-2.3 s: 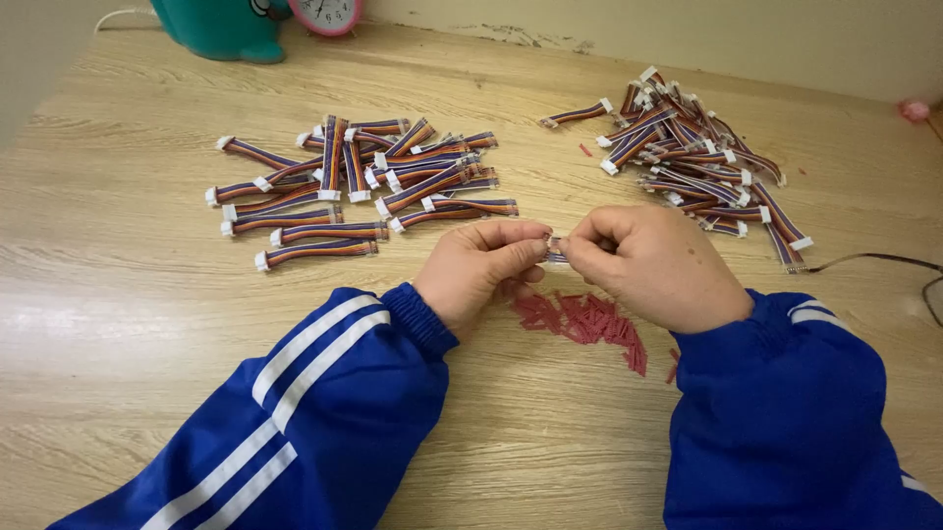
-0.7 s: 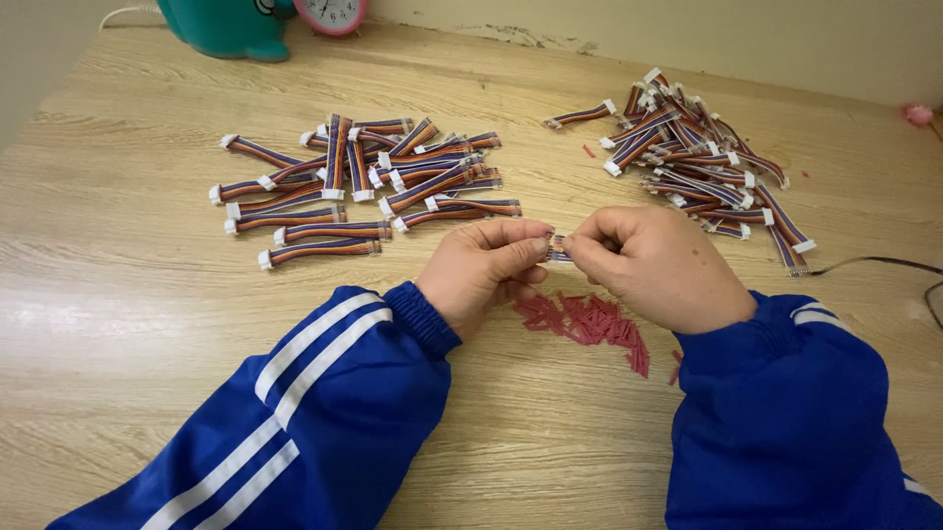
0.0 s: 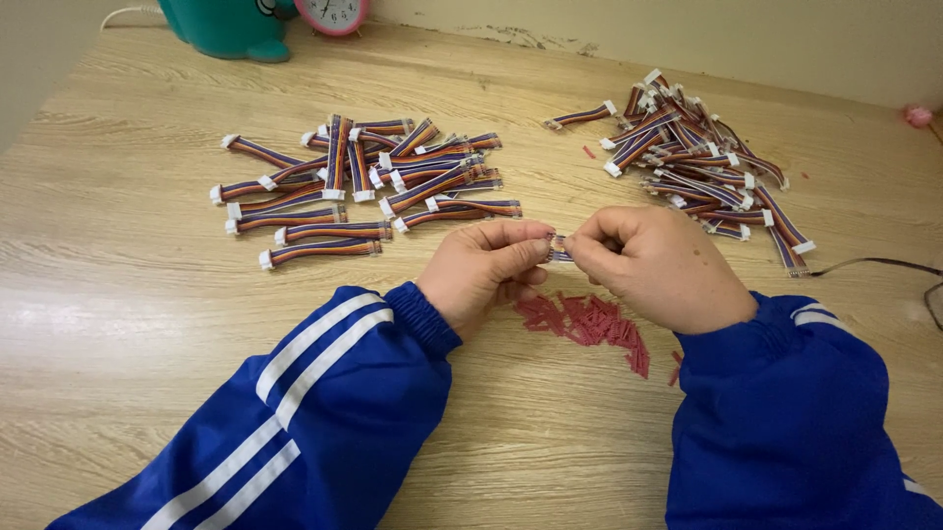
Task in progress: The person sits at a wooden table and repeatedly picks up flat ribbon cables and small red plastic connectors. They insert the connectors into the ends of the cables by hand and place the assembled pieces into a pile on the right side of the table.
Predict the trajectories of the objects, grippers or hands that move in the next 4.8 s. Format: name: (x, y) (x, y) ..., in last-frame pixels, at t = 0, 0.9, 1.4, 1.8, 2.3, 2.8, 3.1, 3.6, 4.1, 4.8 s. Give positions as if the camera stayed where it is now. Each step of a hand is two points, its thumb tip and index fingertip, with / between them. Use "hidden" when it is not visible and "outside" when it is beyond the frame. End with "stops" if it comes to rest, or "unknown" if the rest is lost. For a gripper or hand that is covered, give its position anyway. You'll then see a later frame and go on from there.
right hand: (575, 241)/(579, 263) (578, 241)/(580, 261) (576, 242)/(576, 262) (573, 248)/(578, 265) (569, 247)/(570, 259) (572, 246)/(571, 255) (567, 245)/(564, 254) (568, 243)/(569, 253) (567, 247)/(570, 259) (567, 255)/(560, 262)

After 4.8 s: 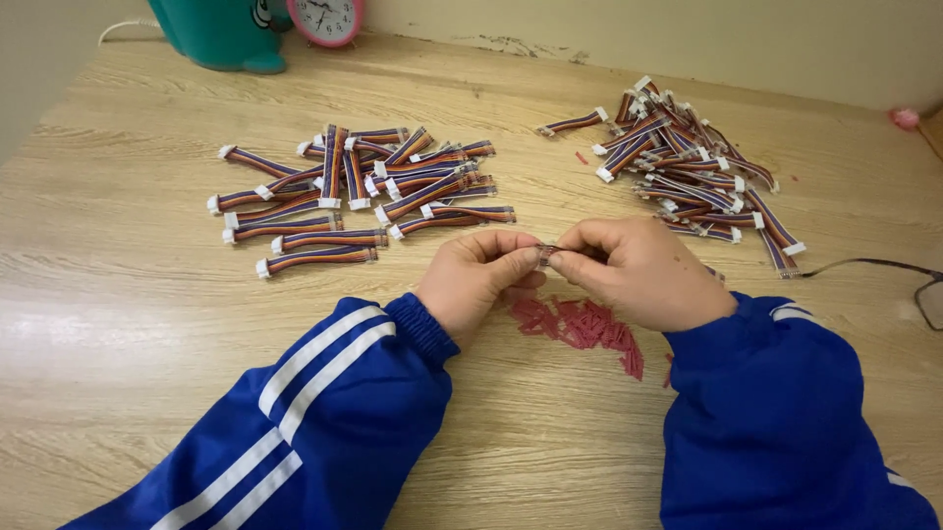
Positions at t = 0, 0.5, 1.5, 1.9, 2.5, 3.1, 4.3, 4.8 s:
striped ribbon cable with white plug: (547, 256) (545, 256) (545, 253) (546, 256) (544, 255) (545, 255) (556, 241) (577, 227)
right hand: (559, 260)/(552, 266) (560, 260)/(560, 271) (565, 257)/(560, 270) (563, 261)/(561, 275) (557, 256)/(552, 267) (555, 259)/(555, 268) (556, 248)/(545, 241) (553, 238)/(556, 228)

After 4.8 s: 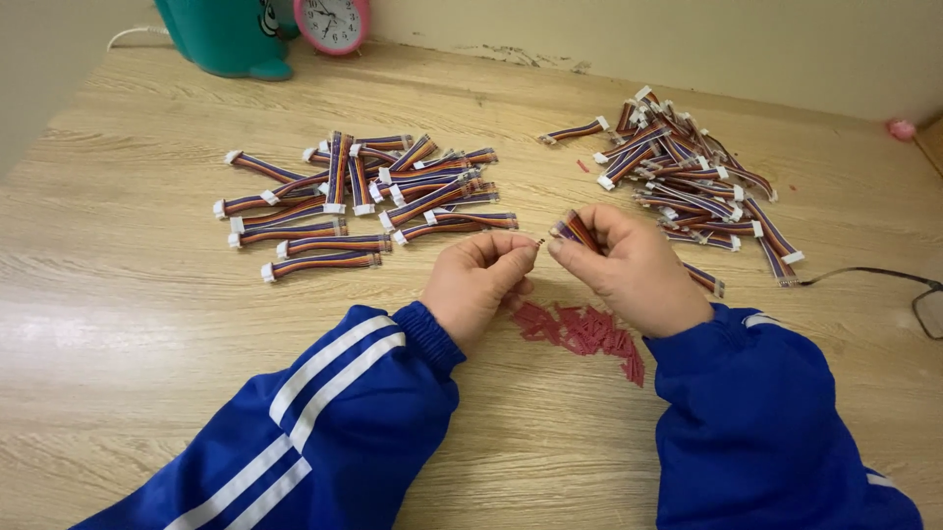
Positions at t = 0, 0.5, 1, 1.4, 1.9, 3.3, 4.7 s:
striped ribbon cable with white plug: (579, 234) (582, 228) (583, 225) (583, 228) (586, 227) (566, 237) (556, 262)
right hand: (555, 245)/(558, 235) (555, 239)/(567, 259) (553, 229)/(573, 260) (552, 237)/(571, 262) (558, 235)/(569, 257) (569, 243)/(567, 226) (568, 261)/(569, 264)

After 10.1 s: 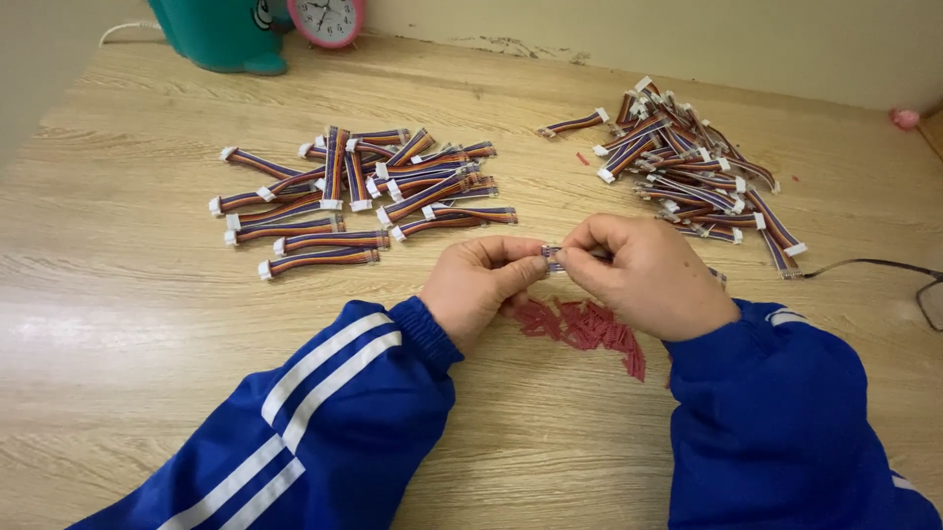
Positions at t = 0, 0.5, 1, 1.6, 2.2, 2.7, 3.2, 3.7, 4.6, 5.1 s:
striped ribbon cable with white plug: (556, 259) (550, 258) (552, 258) (572, 276) (652, 326) (715, 360) (806, 364) outside outside outside
left hand: (547, 262)/(544, 251) (542, 262)/(535, 238) (540, 259)/(539, 245) (531, 251)/(533, 241) (530, 250)/(532, 242) (525, 251)/(527, 246) (526, 253)/(529, 250) (511, 257)/(519, 251) (524, 260)/(519, 265) (586, 298)/(583, 294)
right hand: (569, 256)/(569, 264) (565, 259)/(561, 269) (569, 254)/(566, 264) (559, 263)/(549, 251) (675, 276)/(674, 268) (734, 316)/(734, 290) (835, 318)/(836, 308) outside outside (600, 323)/(598, 316)

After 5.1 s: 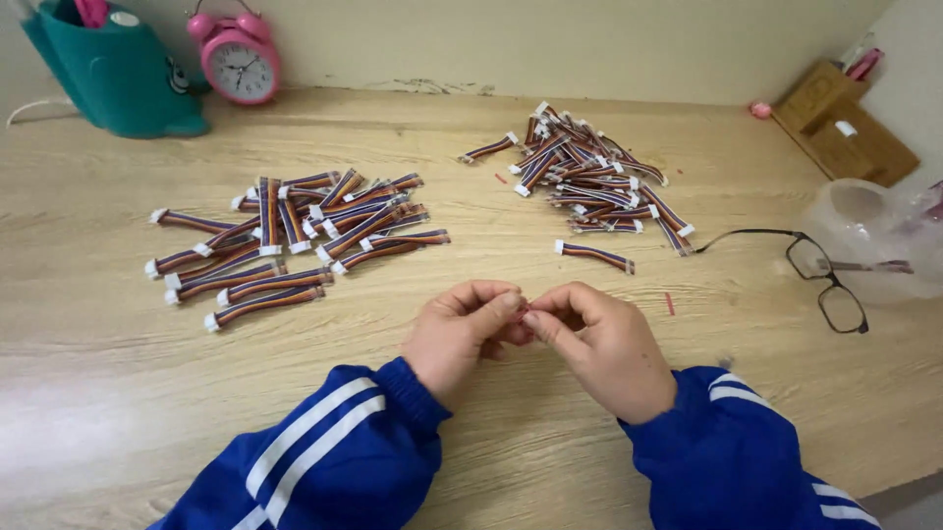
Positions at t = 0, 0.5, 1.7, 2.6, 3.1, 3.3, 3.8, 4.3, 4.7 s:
striped ribbon cable with white plug: (488, 149) (488, 149) (488, 149) (488, 149) (488, 149) (488, 149) (488, 149) (493, 149) (507, 139)
small red plastic connector: (525, 308) (563, 357) hidden hidden hidden hidden hidden hidden hidden
small red plastic connector: (604, 344) (604, 344) (604, 344) (595, 336) (604, 247) (585, 221) (547, 185) (556, 178) (571, 159)
left hand: (517, 298)/(515, 294) (559, 343)/(559, 350) (470, 273)/(473, 267) (476, 280)/(479, 273) (478, 281)/(481, 274) (480, 282)/(483, 275) (475, 191)/(475, 175) (459, 169)/(458, 163) (475, 147)/(472, 149)
right hand: (530, 317)/(529, 311) (568, 363)/(564, 363) (659, 293)/(672, 286) (594, 338)/(600, 336) (606, 254)/(606, 240) (594, 236)/(593, 224) (552, 189)/(552, 182) (562, 187)/(560, 182) (576, 165)/(578, 157)

